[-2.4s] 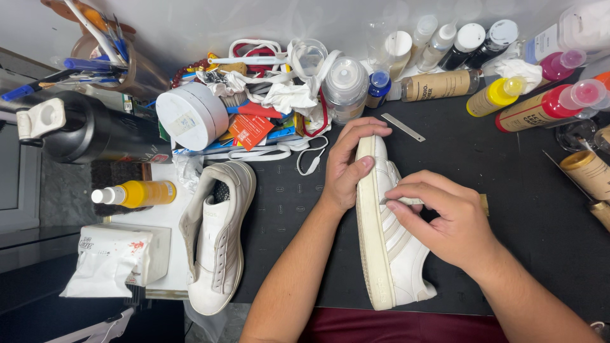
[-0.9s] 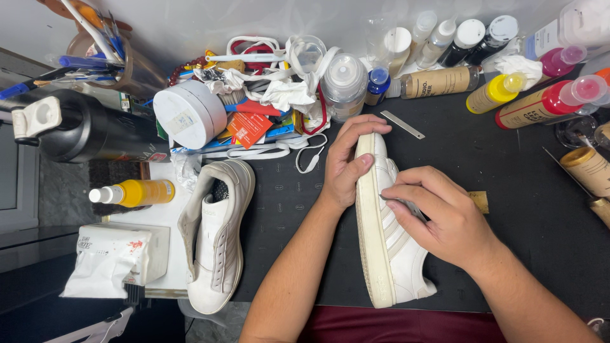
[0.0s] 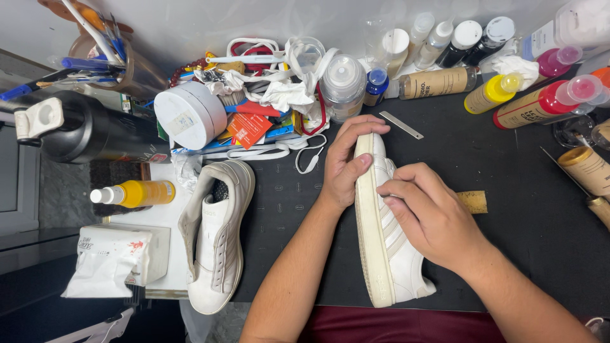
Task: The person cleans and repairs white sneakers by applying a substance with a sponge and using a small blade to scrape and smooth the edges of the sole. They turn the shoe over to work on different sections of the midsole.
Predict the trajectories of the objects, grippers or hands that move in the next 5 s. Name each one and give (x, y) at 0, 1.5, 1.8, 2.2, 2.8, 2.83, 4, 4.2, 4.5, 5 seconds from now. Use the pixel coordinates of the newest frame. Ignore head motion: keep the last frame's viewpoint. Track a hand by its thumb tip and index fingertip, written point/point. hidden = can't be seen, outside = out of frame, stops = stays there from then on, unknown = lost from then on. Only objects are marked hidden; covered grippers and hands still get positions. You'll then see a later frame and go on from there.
yellow-brown sponge block: (471, 202) (468, 206) (401, 198) (394, 210) (398, 195) (397, 190) (399, 188) (400, 210) (399, 195) (400, 215)
small blade with white-wrapped handle: (393, 197) (509, 154) stops
right hand: (388, 202)/(384, 189) (457, 220)/(458, 198) (396, 213)/(396, 193) (390, 216)/(388, 201) (391, 209)/(393, 192) (391, 206)/(394, 189) (394, 204)/(397, 185) (395, 219)/(396, 202) (393, 211)/(394, 193) (394, 225)/(394, 209)

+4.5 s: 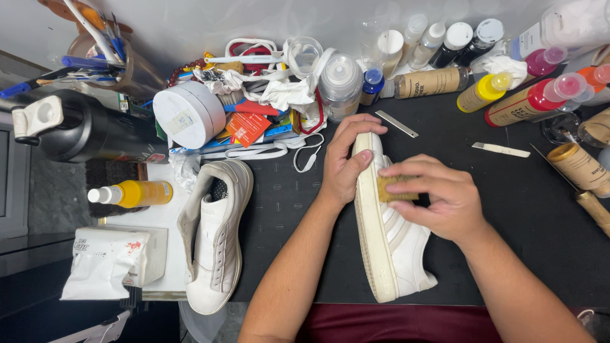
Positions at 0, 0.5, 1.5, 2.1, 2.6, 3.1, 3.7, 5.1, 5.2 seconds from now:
yellow-brown sponge block: (396, 188) (398, 206) (396, 203) (395, 201) (398, 201) (397, 194) (397, 183) (449, 184) (449, 185)
left hand: (370, 155)/(382, 130) (369, 155)/(381, 130) (369, 154)/(380, 128) (369, 153)/(379, 129) (369, 153)/(379, 129) (369, 153)/(380, 130) (369, 153)/(380, 130) (347, 173)/(368, 146) (347, 173)/(364, 144)
right hand: (390, 206)/(391, 188) (391, 219)/(391, 203) (394, 217)/(392, 201) (390, 214)/(390, 196) (393, 214)/(393, 198) (391, 209)/(393, 192) (390, 201)/(394, 183) (440, 197)/(443, 181) (443, 194)/(446, 179)

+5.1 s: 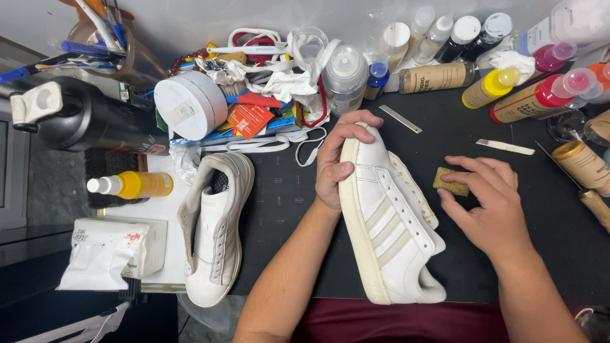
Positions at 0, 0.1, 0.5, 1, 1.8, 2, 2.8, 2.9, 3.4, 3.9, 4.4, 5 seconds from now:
white sneaker with beige side stripes: (387, 217) (389, 216) (396, 216) (379, 197) (374, 185) (372, 184) (364, 182) stops
small blade with white-wrapped handle: (506, 147) (506, 147) (506, 147) (501, 151) (519, 161) (474, 187) (364, 199) stops
left hand: (347, 169)/(369, 141) (347, 169)/(365, 140) (340, 198)/(335, 162) (318, 199)/(301, 171) (313, 188)/(290, 166) stops
right hand: (441, 194)/(444, 178) (445, 190)/(447, 176) (403, 140)/(408, 122) (496, 161)/(499, 148) (515, 163)/(515, 155) (483, 194)/(473, 184) (376, 214)/(379, 201) (376, 214)/(379, 201) (376, 214)/(379, 201) (375, 215)/(378, 201) stops

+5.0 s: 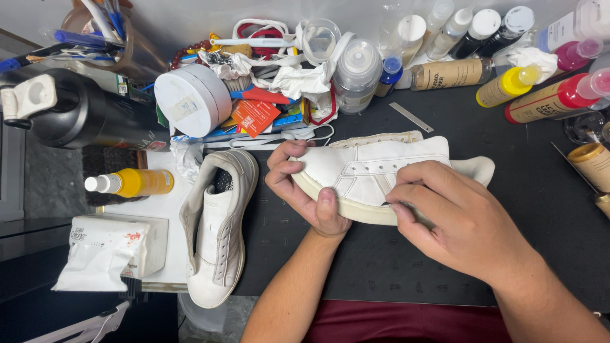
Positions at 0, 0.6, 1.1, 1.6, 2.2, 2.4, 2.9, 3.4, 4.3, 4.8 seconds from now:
right hand: (393, 212)/(396, 199) (403, 222)/(405, 207) (396, 220)/(397, 206) (395, 220)/(392, 203) (395, 218)/(386, 201) (399, 217)/(392, 202) (395, 219)/(389, 203) (393, 219)/(385, 201) (394, 216)/(387, 200) (397, 215)/(390, 200)

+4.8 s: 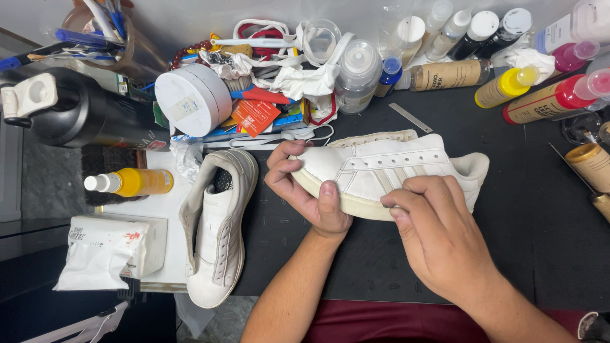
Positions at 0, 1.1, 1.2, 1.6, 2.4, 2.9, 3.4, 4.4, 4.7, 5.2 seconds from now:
white sneaker with beige side stripes: (384, 178) (384, 179) (384, 179) (383, 179) (383, 179) (382, 179) (379, 179) (385, 191) (384, 245) (376, 239)
small blade with white-wrapped handle: (394, 207) (395, 198) (391, 198) (392, 200) (392, 201) (396, 203) (390, 203) (475, 183) (445, 290) (420, 260)
left hand: (331, 184)/(297, 162) (332, 185)/(298, 163) (332, 185)/(298, 163) (331, 185)/(297, 163) (333, 184)/(297, 162) (331, 185)/(297, 163) (332, 187)/(297, 165) (329, 185)/(311, 160) (365, 176)/(365, 153) (391, 162)/(394, 136)
right hand: (396, 215)/(389, 200) (402, 207)/(399, 193) (395, 207)/(396, 195) (391, 210)/(393, 198) (390, 210)/(394, 198) (385, 210)/(393, 198) (383, 209)/(390, 201) (459, 191)/(466, 178) (444, 282)/(437, 275) (420, 235)/(412, 213)

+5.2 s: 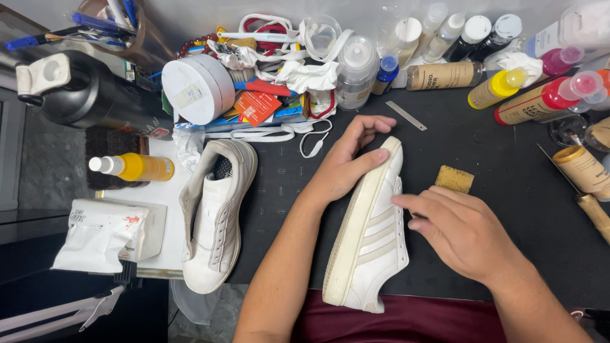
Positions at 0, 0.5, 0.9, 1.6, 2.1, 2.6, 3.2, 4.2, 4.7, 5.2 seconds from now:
small blade with white-wrapped handle: (412, 249) (386, 214) (386, 213) (386, 215) hidden hidden (390, 221) (381, 214) (382, 214) (390, 215)
right hand: (411, 224)/(404, 203) (386, 220)/(386, 206) (383, 218)/(385, 206) (383, 218)/(384, 206) (385, 221)/(380, 206) (384, 221)/(382, 207) (383, 226)/(386, 210) (380, 220)/(381, 205) stops

